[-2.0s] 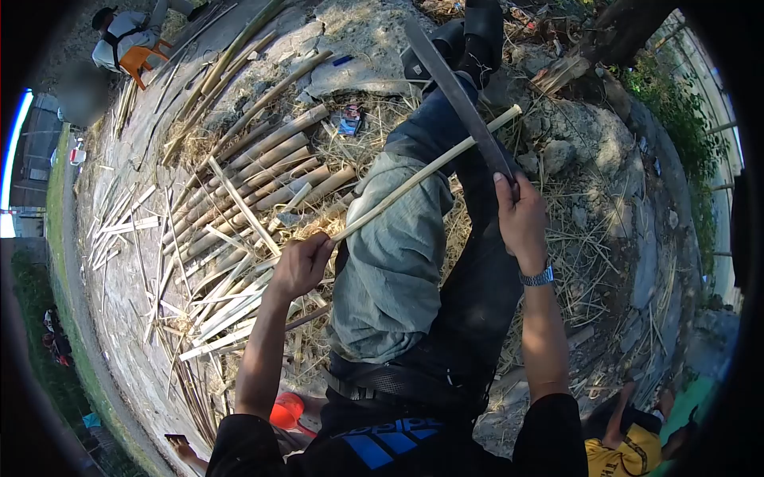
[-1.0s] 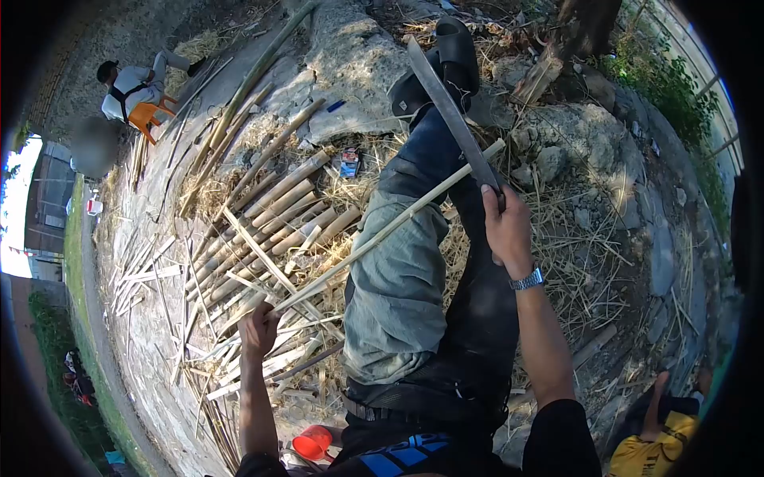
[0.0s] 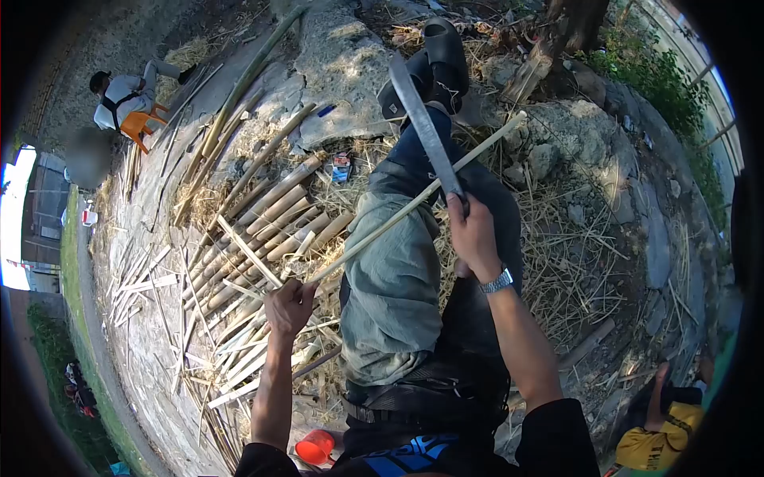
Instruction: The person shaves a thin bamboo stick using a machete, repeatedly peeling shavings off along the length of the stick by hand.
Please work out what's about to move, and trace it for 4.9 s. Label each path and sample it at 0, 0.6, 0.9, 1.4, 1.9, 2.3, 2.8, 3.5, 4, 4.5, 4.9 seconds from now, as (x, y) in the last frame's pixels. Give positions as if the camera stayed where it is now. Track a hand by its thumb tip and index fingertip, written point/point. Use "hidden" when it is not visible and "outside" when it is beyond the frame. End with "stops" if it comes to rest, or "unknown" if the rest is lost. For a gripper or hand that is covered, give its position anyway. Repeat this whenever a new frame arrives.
machete with wooden handle: (437, 155) (466, 156) (490, 146) (429, 177) (427, 178) (421, 183) (399, 187) (484, 140) (430, 166) (534, 125) (547, 131)
thin bamboo stick: (415, 202) (417, 204) (408, 211) (435, 201) (438, 194) (454, 186) (436, 192) (416, 201) (422, 199) (400, 211) (404, 212)
left hand: (308, 282)/(296, 295) (295, 282)/(281, 288) (275, 290)/(261, 302) (305, 286)/(288, 293) (305, 279)/(291, 288) (320, 263)/(302, 279) (300, 266)/(288, 281) (290, 283)/(276, 297) (292, 284)/(281, 292) (265, 277)/(256, 284) (256, 284)/(253, 284)
right hand: (451, 193)/(455, 204) (481, 191)/(481, 206) (496, 179)/(491, 198) (451, 215)/(455, 226) (451, 215)/(455, 225) (441, 219)/(447, 230) (433, 224)/(440, 232) (497, 175)/(500, 190) (455, 205)/(459, 219) (539, 150)/(536, 167) (549, 153)/(543, 171)

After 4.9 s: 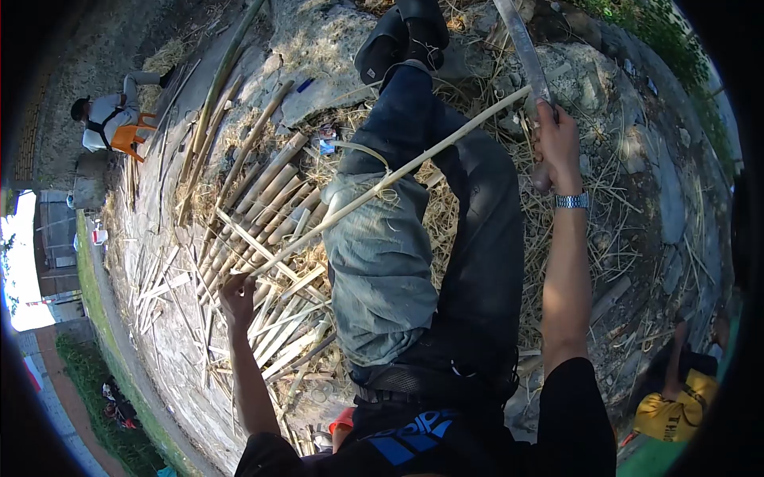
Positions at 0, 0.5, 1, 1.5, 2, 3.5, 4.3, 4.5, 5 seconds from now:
machete with wooden handle: (535, 75) (471, 103) (512, 90) (418, 147) (411, 126) (468, 73) (401, 122) (515, 70) (475, 34)
thin bamboo stick: (392, 179) (413, 166) (418, 153) (439, 153) (427, 127) (426, 132) (420, 124) (418, 118) (417, 79)
left hand: (250, 275)/(249, 275) (257, 277)/(255, 274) (277, 270)/(272, 267) (275, 259)/(272, 259) (288, 253)/(284, 253) (296, 257)/(297, 269) (292, 260)/(294, 277) (293, 265)/(297, 277) (322, 278)/(316, 274)
right hand: (540, 100)/(536, 121) (492, 147)/(498, 156) (515, 127)/(509, 147) (450, 181)/(456, 191) (444, 168)/(448, 179) (474, 115)/(475, 133) (423, 168)/(432, 181) (499, 130)/(504, 138) (397, 133)/(428, 111)

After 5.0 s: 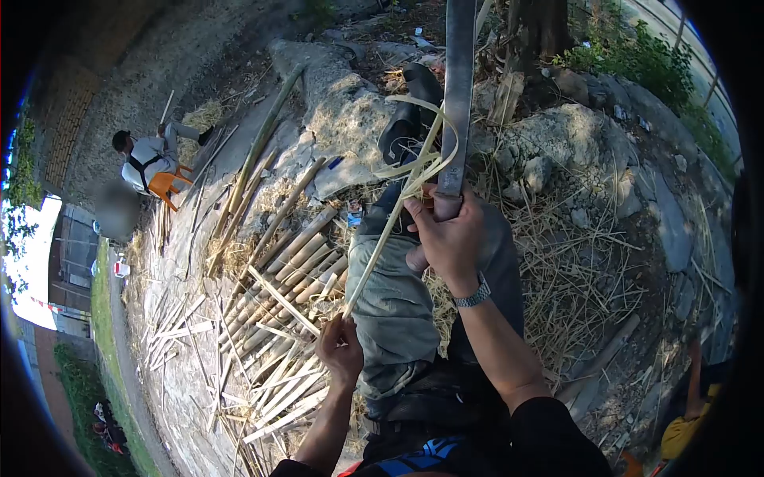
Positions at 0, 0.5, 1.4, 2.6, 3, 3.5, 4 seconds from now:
machete with wooden handle: (456, 125) outside (404, 197) (489, 166) (345, 340) (365, 306) (376, 230)
thin bamboo stick: (421, 161) (270, 62) (323, 234) (386, 212) (387, 205) (385, 215) (385, 226)
left hand: (348, 317)/(343, 314) (411, 273)/(410, 233) (331, 203)/(330, 221) (315, 326)/(317, 338) (358, 316)/(366, 320) (356, 329)/(364, 341) (350, 329)/(356, 344)
right hand: (406, 200)/(427, 184) (281, 65)/(311, 58) (420, 247)/(427, 234) (495, 226)/(508, 208) (397, 350)/(396, 329) (412, 319)/(429, 302) (413, 245)/(436, 240)

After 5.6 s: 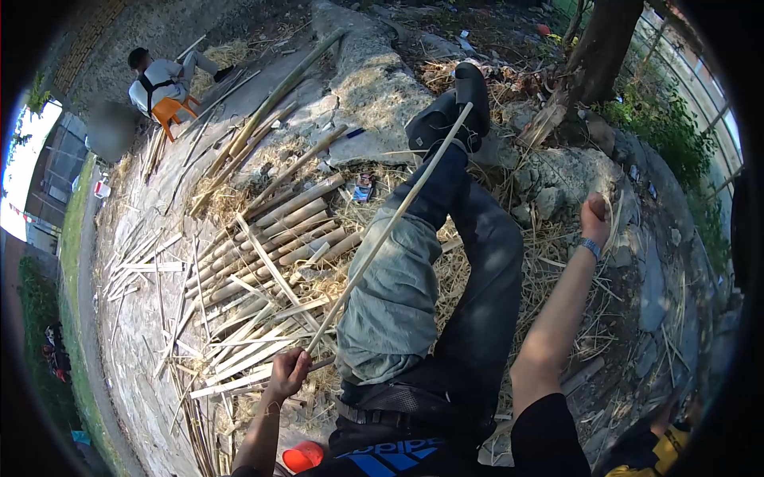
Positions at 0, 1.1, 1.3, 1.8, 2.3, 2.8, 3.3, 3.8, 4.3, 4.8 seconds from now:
machete with wooden handle: hidden (419, 188) (374, 274) (409, 203) (455, 173) (405, 210) (401, 226) (391, 246) (408, 223) (358, 289)
thin bamboo stick: (390, 227) (415, 208) (420, 201) (410, 211) (397, 241) (405, 231) (403, 242) (395, 261) (395, 263) (398, 237)
left hand: (305, 349)/(307, 365) (357, 312)/(352, 320) (362, 304)/(358, 313) (348, 319)/(347, 327) (318, 347)/(314, 354) (327, 339)/(324, 348) (315, 347)/(312, 352) (308, 359)/(304, 369) (305, 362)/(307, 362) (355, 305)/(360, 329)
right hand: (607, 203)/(606, 210) (433, 225)/(457, 233) (409, 283)/(437, 282) (439, 236)/(462, 244) (462, 214)/(481, 229) (428, 242)/(451, 252) (431, 256)/(453, 260) (430, 268)/(455, 267) (436, 256)/(463, 261) (399, 325)/(426, 322)

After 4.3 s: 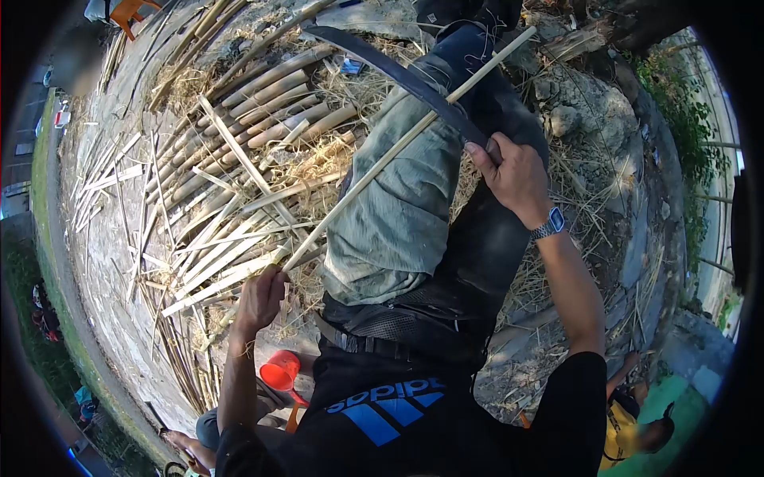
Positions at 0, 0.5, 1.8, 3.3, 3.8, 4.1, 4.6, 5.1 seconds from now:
machete with wooden handle: (431, 98) (359, 179) (407, 113) (445, 79) (566, 46) (599, 103) (489, 133) (587, 143)
thin bamboo stick: (398, 147) (421, 112) (409, 153) (404, 135) (389, 140) (417, 129) (456, 85) (463, 98)
left hand: (282, 273)/(284, 271) (353, 201)/(356, 233) (304, 262)/(305, 281) (309, 265)/(311, 278) (282, 275)/(285, 283) (305, 254)/(301, 254) (366, 190)/(345, 189) (290, 270)/(292, 251)
right hand: (467, 146)/(495, 160) (415, 233)/(447, 232) (456, 150)/(485, 161) (488, 115)/(514, 128) (570, 74)/(568, 104) (591, 149)/(579, 174) (487, 214)/(490, 230) (500, 295)/(516, 274)

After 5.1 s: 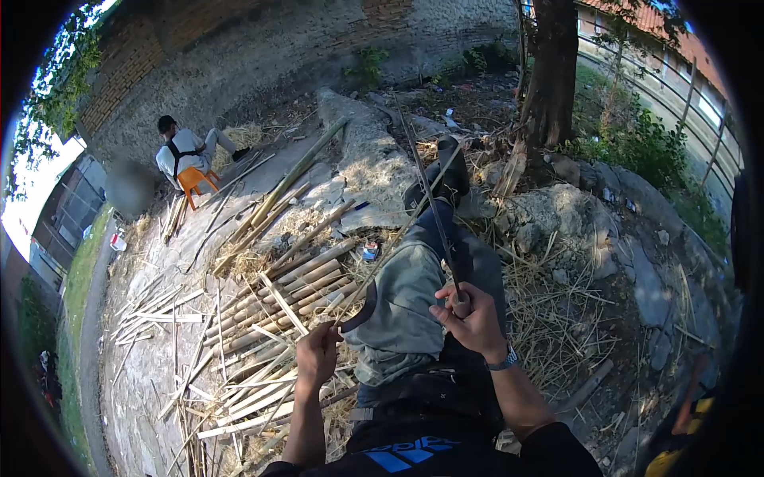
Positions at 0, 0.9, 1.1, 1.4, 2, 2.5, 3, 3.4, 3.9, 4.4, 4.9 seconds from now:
machete with wooden handle: (438, 224) (349, 281) (333, 321) (330, 324) (327, 313) (331, 314) (360, 269) (355, 307) (372, 272) (393, 253) (419, 193)
thin bamboo stick: (400, 236) (393, 231) (396, 248) (389, 265) (362, 257) (370, 256) (402, 262) (413, 257) (415, 260) (413, 269) (422, 273)
left hand: (335, 326)/(336, 320) (352, 327)/(362, 343) (359, 332)/(365, 353) (358, 330)/(367, 347) (354, 318)/(368, 332) (362, 320)/(376, 335) (391, 327)/(401, 349) (394, 325)/(402, 345) (393, 323)/(399, 341) (396, 328)/(401, 344) (395, 315)/(407, 330)
right hand: (435, 306)/(447, 300) (400, 347)/(432, 335) (387, 362)/(420, 352) (383, 350)/(414, 339) (361, 323)/(387, 312) (371, 327)/(396, 316) (406, 295)/(438, 292) (403, 293)/(434, 291) (410, 294)/(439, 293) (430, 260)/(458, 259) (452, 221)/(467, 248)

